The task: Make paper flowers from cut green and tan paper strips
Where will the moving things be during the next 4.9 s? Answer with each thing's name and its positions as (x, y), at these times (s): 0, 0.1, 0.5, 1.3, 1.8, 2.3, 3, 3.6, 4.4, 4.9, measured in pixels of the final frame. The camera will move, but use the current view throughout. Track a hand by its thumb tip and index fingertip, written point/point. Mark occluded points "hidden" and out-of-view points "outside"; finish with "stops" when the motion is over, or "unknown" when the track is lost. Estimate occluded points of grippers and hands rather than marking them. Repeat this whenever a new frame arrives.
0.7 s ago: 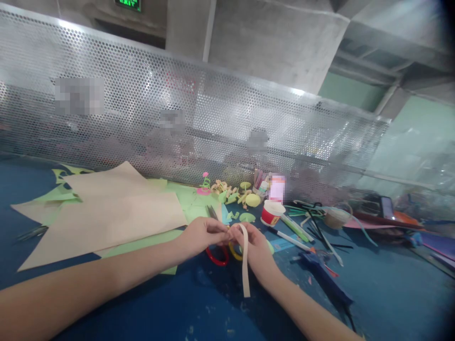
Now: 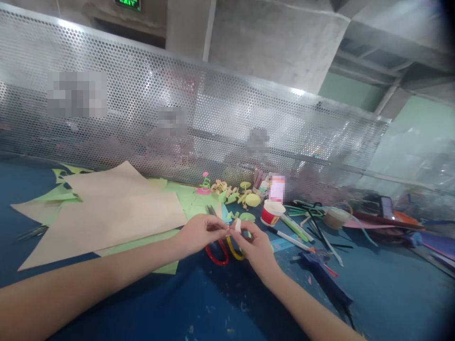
narrow tan paper strip: (237, 226) (231, 228) (230, 230) (228, 230) (227, 232) (226, 234) (235, 234) (234, 233) (237, 223) (230, 228)
left hand: (230, 233)/(231, 234) (231, 233)/(231, 234) (229, 229)/(230, 231) (228, 220)/(230, 227) (228, 223)/(232, 226) (229, 223)/(232, 232) (231, 230)/(235, 230) (231, 232)/(232, 235) (233, 234)/(235, 237) (229, 230)/(232, 233)
right hand: (232, 232)/(231, 230) (233, 231)/(231, 231) (233, 227)/(234, 226) (232, 229)/(234, 226) (230, 231)/(235, 227) (233, 234)/(230, 232) (233, 228)/(235, 225) (234, 227)/(233, 231) (236, 224)/(243, 227) (234, 226)/(232, 227)

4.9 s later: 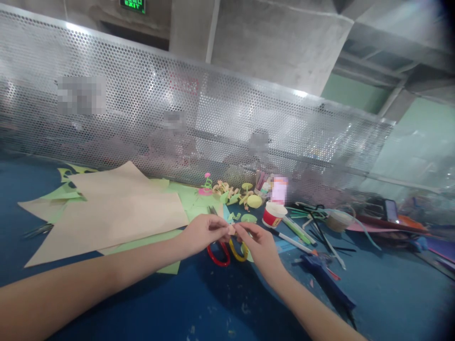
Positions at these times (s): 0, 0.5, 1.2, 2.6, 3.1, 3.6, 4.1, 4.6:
narrow tan paper strip: (232, 229) (233, 229) (230, 231) (225, 216) (228, 216) (229, 221) (227, 231) (228, 234)

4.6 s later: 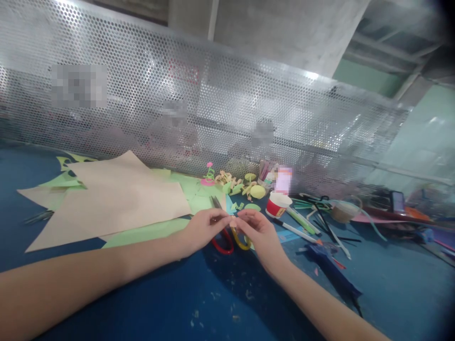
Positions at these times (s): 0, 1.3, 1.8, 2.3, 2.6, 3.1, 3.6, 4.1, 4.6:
right hand: (237, 219)/(239, 216) (234, 228)/(230, 227) (236, 224)/(237, 223) (235, 222)/(237, 218) (236, 220)/(235, 221) (238, 219)/(241, 217) (238, 221)/(235, 220) (238, 219)/(237, 216) (237, 222)/(234, 216)

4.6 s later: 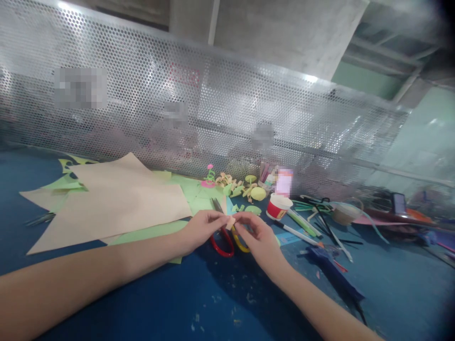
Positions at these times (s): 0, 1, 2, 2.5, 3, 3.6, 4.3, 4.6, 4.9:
left hand: (230, 218)/(232, 229) (232, 219)/(238, 228) (233, 220)/(237, 231) (235, 225)/(238, 235) (235, 228)/(236, 216) (234, 223)/(236, 216) (235, 229)/(237, 221) stops
right hand: (237, 224)/(234, 219) (238, 221)/(238, 219) (236, 223)/(235, 222) (235, 224)/(237, 227) (236, 223)/(236, 227) (239, 223)/(239, 222) (241, 228)/(238, 229) (242, 230)/(241, 230) (240, 228)/(237, 227)

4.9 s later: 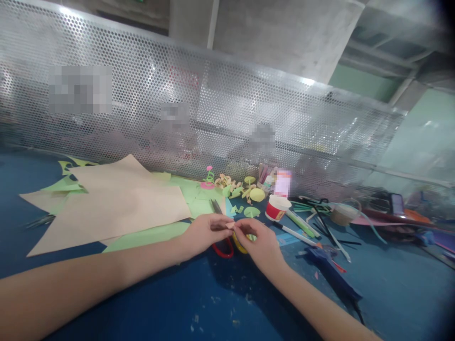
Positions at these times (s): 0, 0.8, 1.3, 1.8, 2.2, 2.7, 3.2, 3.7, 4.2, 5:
left hand: (235, 233)/(237, 225) (233, 227)/(238, 227) (233, 222)/(238, 228) (233, 226)/(240, 231) (236, 237)/(240, 222) (233, 229)/(236, 224) (233, 228)/(237, 224) (234, 226)/(236, 224) (228, 221)/(232, 224) (227, 233)/(226, 230)

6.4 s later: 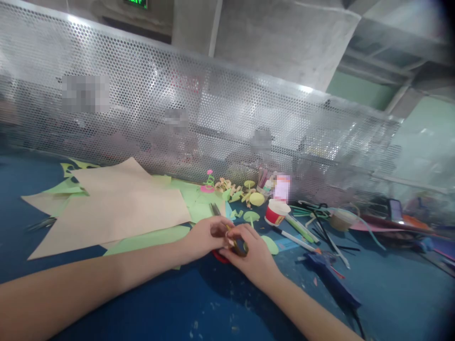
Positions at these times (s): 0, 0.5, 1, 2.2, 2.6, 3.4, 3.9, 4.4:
narrow tan paper strip: (229, 239) (272, 199) (245, 190) hidden hidden hidden hidden hidden
large tan paper sheet: (114, 217) (114, 217) (120, 211) (208, 261) (214, 259) (218, 261) stops
left hand: (231, 242)/(234, 229) (216, 220)/(220, 222) (162, 231)/(165, 215) (206, 319)/(205, 324) (183, 293)/(186, 300) (179, 285)/(186, 284) (182, 285)/(189, 285) (208, 287)/(218, 290)
right hand: (227, 247)/(229, 238) (266, 204)/(264, 197) (258, 204)/(245, 191) (272, 325)/(260, 325) (276, 320)/(269, 325) (271, 311)/(275, 316) stops

